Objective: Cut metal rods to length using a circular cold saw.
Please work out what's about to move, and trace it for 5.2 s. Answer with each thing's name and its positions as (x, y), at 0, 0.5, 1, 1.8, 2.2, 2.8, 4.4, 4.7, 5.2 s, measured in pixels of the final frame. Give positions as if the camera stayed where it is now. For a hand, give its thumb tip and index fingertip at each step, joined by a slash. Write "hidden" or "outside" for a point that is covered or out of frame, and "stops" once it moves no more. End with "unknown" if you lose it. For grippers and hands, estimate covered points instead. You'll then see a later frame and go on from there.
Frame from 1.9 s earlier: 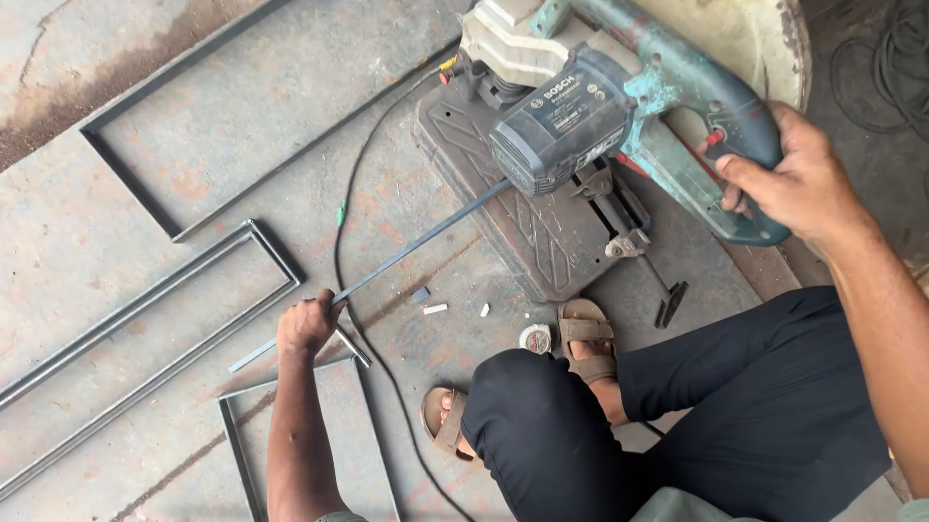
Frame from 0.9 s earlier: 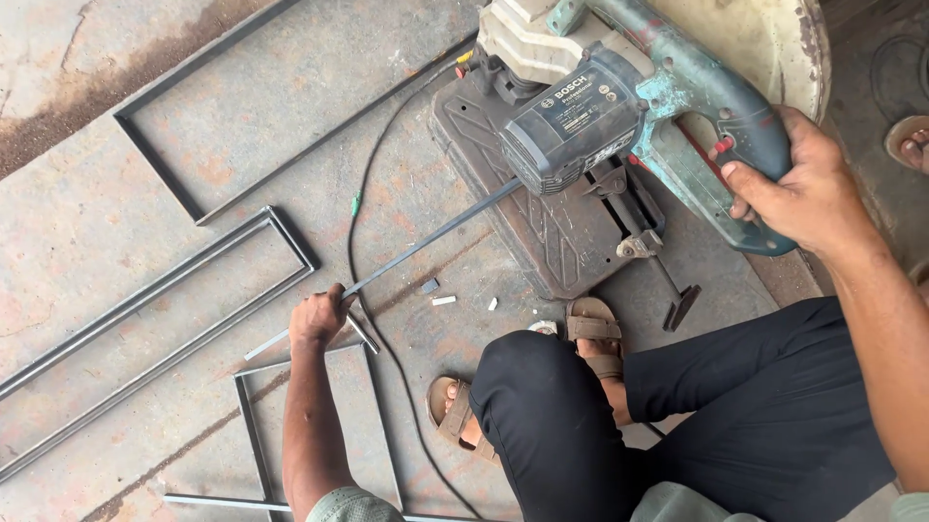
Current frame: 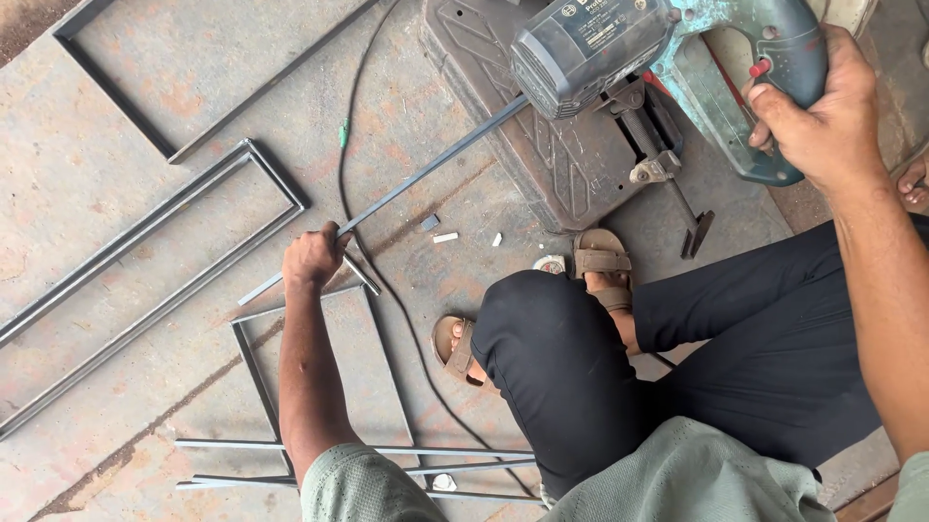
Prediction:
Bosch chop saw head: (682, 17) (688, 13) (710, 19) (709, 21) (713, 23) (704, 31) hidden outside outside
steel rod with brownish tip: (411, 180) (410, 182) (404, 180) (393, 178) (387, 178) (402, 180) (478, 222) (519, 226) (519, 226)
dark square steel rod: hidden hidden hidden hidden hidden hidden (466, 208) (492, 190) (505, 180)
left hand: (350, 235)/(334, 238) (351, 233)/(335, 239) (339, 236)/(324, 235) (328, 234)/(308, 241) (324, 232)/(306, 235) (330, 236)/(311, 242) (399, 318)/(389, 315) (418, 378)/(411, 363) (448, 370)/(442, 343)
right hand: (756, 91)/(781, 54) (756, 102)/(777, 67) (753, 130)/(782, 69) (739, 142)/(775, 80) (742, 148)/(776, 86) (744, 148)/(774, 91) unknown

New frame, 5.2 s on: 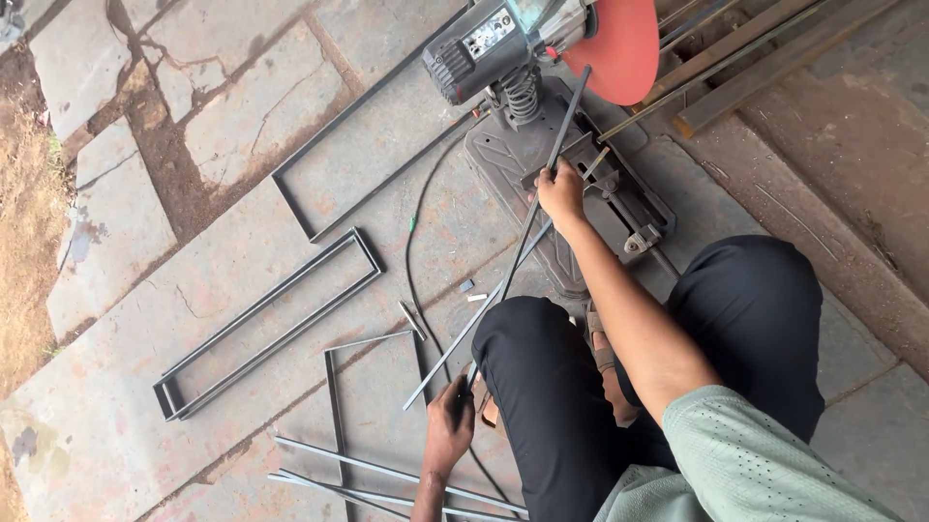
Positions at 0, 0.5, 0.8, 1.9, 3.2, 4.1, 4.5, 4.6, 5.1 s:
Bosch chop saw head: (534, 22) (534, 22) (534, 22) (534, 22) (526, 40) (516, 50) stops
dark square steel rod: (523, 246) (520, 239) (511, 252) (520, 172) (462, 297) (464, 291) (461, 290) (459, 289) (444, 279)
left hand: (465, 399)/(463, 375) (461, 395)/(461, 373) (447, 391)/(447, 371) (359, 335)/(353, 318) (410, 394)/(411, 401) (411, 383)/(411, 376) (410, 377)/(408, 363) (409, 376)/(405, 359) (387, 358)/(384, 343)
right hand: (541, 169)/(540, 167) (534, 169)/(534, 163) (537, 169)/(533, 164) (517, 181)/(528, 139) (441, 80)/(446, 51) (526, 201)/(515, 194) (523, 201)/(515, 191) (522, 201)/(515, 191) (519, 196)/(518, 183)

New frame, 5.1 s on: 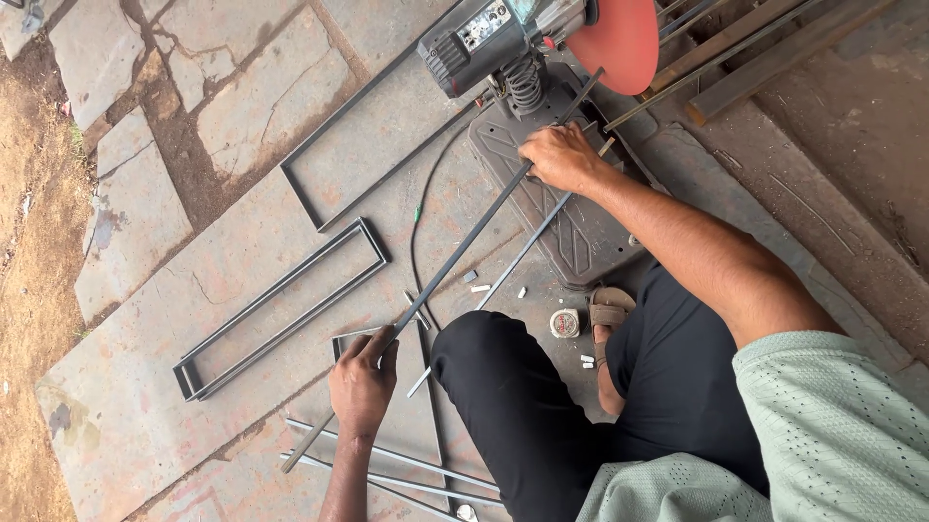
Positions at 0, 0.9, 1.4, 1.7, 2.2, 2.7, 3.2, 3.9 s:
steel rod with brownish tip: (511, 268) (511, 268) (511, 268) (511, 268) (511, 268) (566, 287) (510, 289) (489, 319)
dark square steel rod: (450, 262) (435, 271) outside (377, 516) outside stops
long steel stock bar: (711, 65) (711, 65) (711, 65) (711, 65) (711, 65) (829, 18) (721, 83) (434, 289)
left hand: (394, 342)/(391, 327) (388, 373)/(379, 369) outside outside (477, 414)/(464, 394) (512, 365)/(505, 357) (462, 379)/(457, 376) (458, 341)/(456, 339)
right hand: (530, 177)/(530, 163) (507, 186)/(497, 162) unknown

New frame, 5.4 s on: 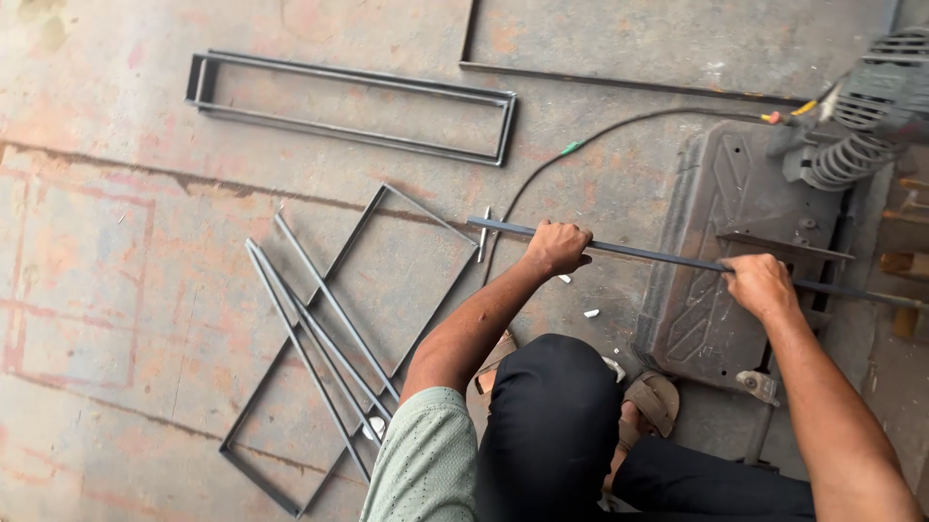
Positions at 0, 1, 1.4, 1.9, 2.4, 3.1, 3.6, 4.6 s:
Bosch chop saw head: (900, 80) outside outside outside outside outside outside outside
steel rod with brownish tip: (646, 255) (628, 222) (622, 219) (622, 220) (613, 216) stops
long steel stock bar: (755, 274) outside hidden hidden hidden hidden hidden hidden
left hand: (584, 260)/(580, 249) (581, 219)/(563, 213) (577, 216)/(561, 209) (578, 218)/(561, 211) (573, 216)/(555, 210) stops
right hand: (723, 273)/(717, 258) outside outside outside outside outside (927, 429)/outside (919, 430)/outside

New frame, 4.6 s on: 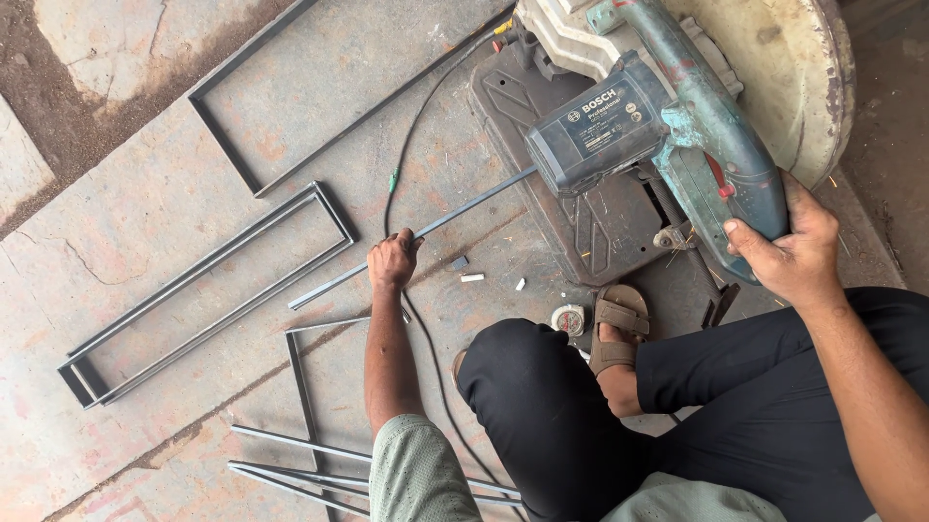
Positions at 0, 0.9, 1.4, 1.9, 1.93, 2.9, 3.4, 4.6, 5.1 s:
Bosch chop saw head: (682, 123) (677, 122) (690, 61) outside outside outside outside outside hidden
steel rod with brownish tip: (447, 219) (450, 236) (478, 230) (500, 250) stops
dark square steel rod: hidden hidden (465, 244) (520, 257) (518, 260) (503, 284) (482, 296) (82, 246) (334, 185)
left hand: (423, 240)/(408, 246) (427, 254)/(417, 253) (429, 288)/(417, 290) (453, 384)/(451, 363) (453, 390)/(451, 371) (443, 423)/(436, 395) (416, 425)/(417, 397) (265, 338)/(255, 309) (360, 256)/(371, 257)

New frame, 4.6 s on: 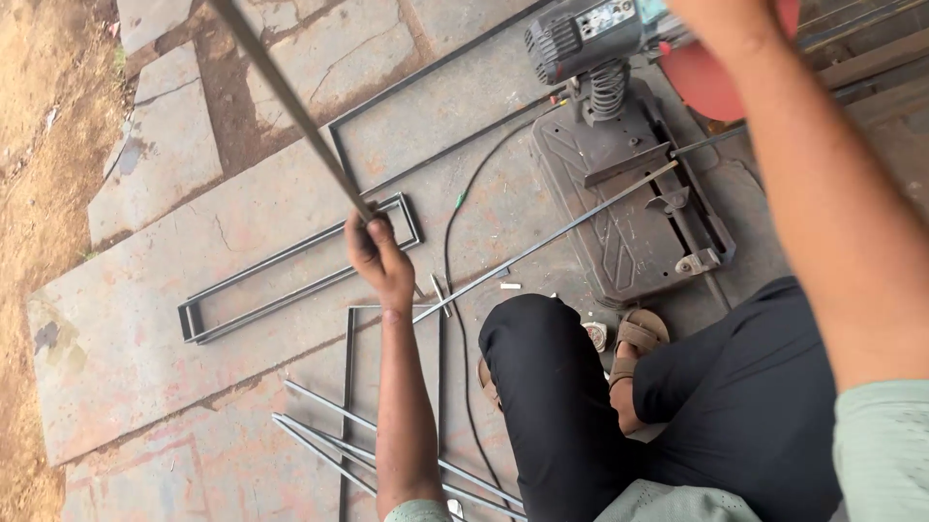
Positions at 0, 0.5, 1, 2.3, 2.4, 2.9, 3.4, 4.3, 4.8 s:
dark square steel rod: (312, 130) (436, 183) (480, 257) (510, 240) (506, 239) (506, 240) (493, 238) (487, 222) (493, 254)
left hand: (374, 222)/(373, 207) (441, 236)/(447, 242) (444, 306)/(439, 309) (417, 318)/(416, 301) (413, 313)/(413, 296) (420, 313)/(421, 297) (411, 303)/(410, 287) (402, 281)/(392, 267) (402, 333)/(401, 318)

